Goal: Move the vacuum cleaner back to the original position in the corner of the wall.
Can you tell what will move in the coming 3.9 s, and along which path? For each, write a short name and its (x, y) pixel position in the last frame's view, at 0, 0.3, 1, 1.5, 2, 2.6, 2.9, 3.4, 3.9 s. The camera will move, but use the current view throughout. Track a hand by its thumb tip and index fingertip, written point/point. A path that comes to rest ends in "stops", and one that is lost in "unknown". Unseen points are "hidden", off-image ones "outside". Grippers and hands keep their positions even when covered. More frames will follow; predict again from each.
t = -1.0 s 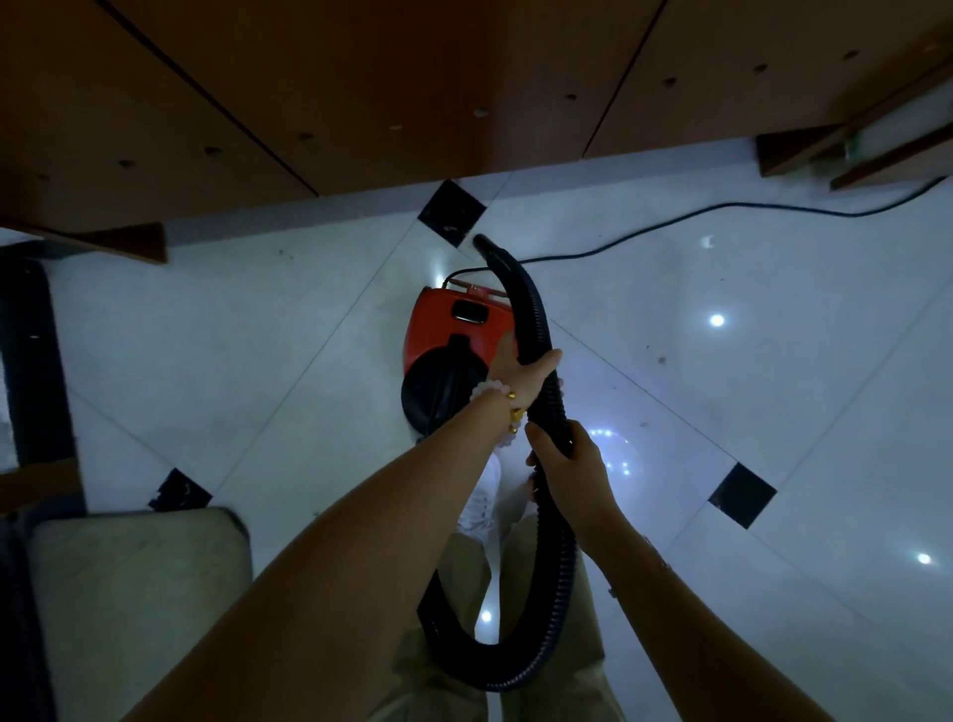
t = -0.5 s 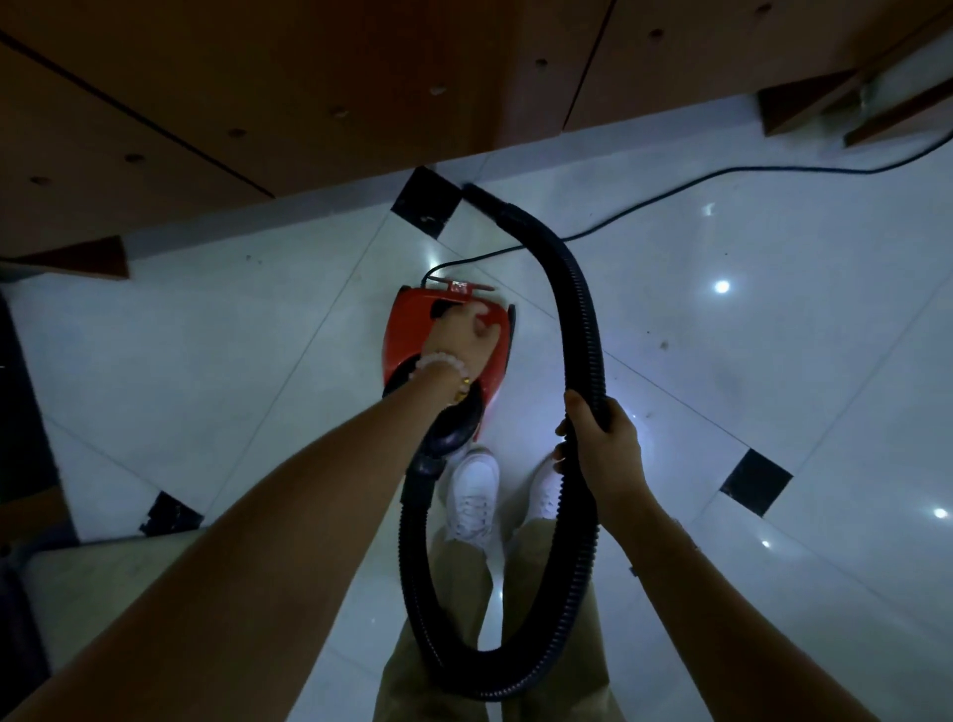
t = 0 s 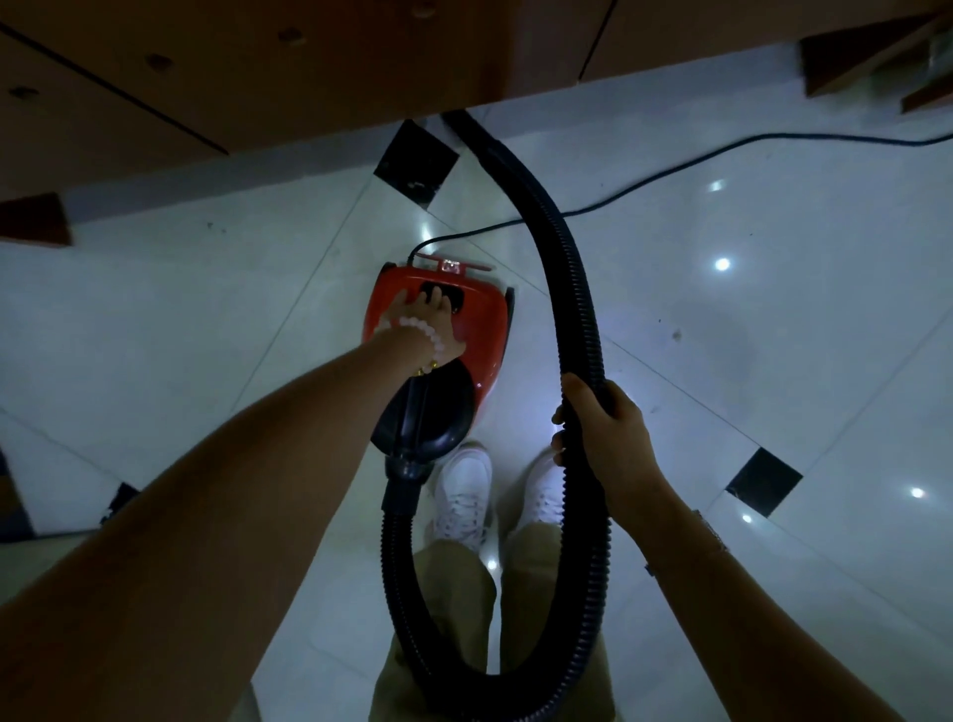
red canister vacuum cleaner: (438, 357) (438, 357) (432, 360) (483, 522) hidden hidden hidden hidden hidden
black ribbed vacuum hose: (585, 432) (586, 428) (595, 474) outside hidden hidden hidden hidden hidden
left hand: (462, 339)/(442, 290) (464, 342)/(443, 288) (439, 383)/(432, 398) (500, 556)/(487, 583) unknown
right hand: (562, 376)/(557, 389) (564, 365)/(560, 379) (572, 400)/(566, 413) outside unknown

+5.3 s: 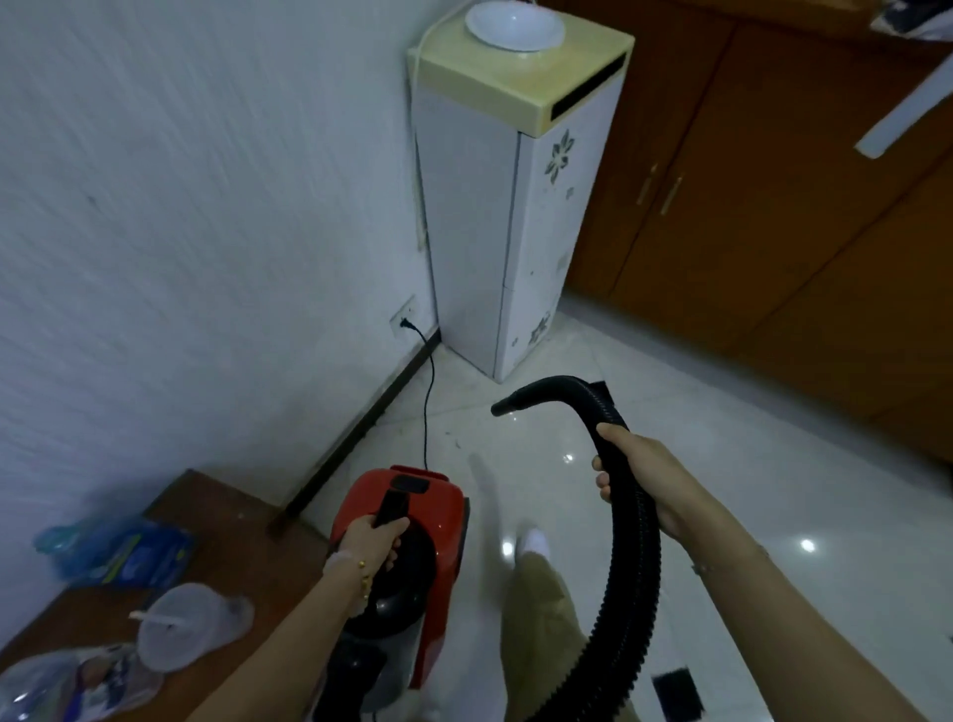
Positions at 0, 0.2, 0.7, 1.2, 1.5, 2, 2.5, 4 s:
red canister vacuum cleaner: (396, 563) (419, 473) (406, 284) (421, 307) (426, 316) (438, 341) (449, 380) (438, 380)
black ribbed vacuum hose: (633, 514) (626, 392) (572, 268) (546, 238) (534, 236) (530, 250) (517, 299) (504, 321)
left hand: (405, 521)/(400, 540) (416, 440)/(416, 451) (406, 276)/(407, 280) (417, 298)/(418, 301) (423, 314)/(424, 314) (440, 339)/(442, 344) (456, 377)/(457, 389) (452, 381)/(448, 391)
right hand: (592, 422)/(585, 441) (576, 331)/(573, 354) (523, 216)/(524, 237) (503, 209)/(507, 226) (491, 217)/(498, 232) (491, 239)/(499, 252) (487, 295)/(494, 302) (478, 314)/(485, 319)

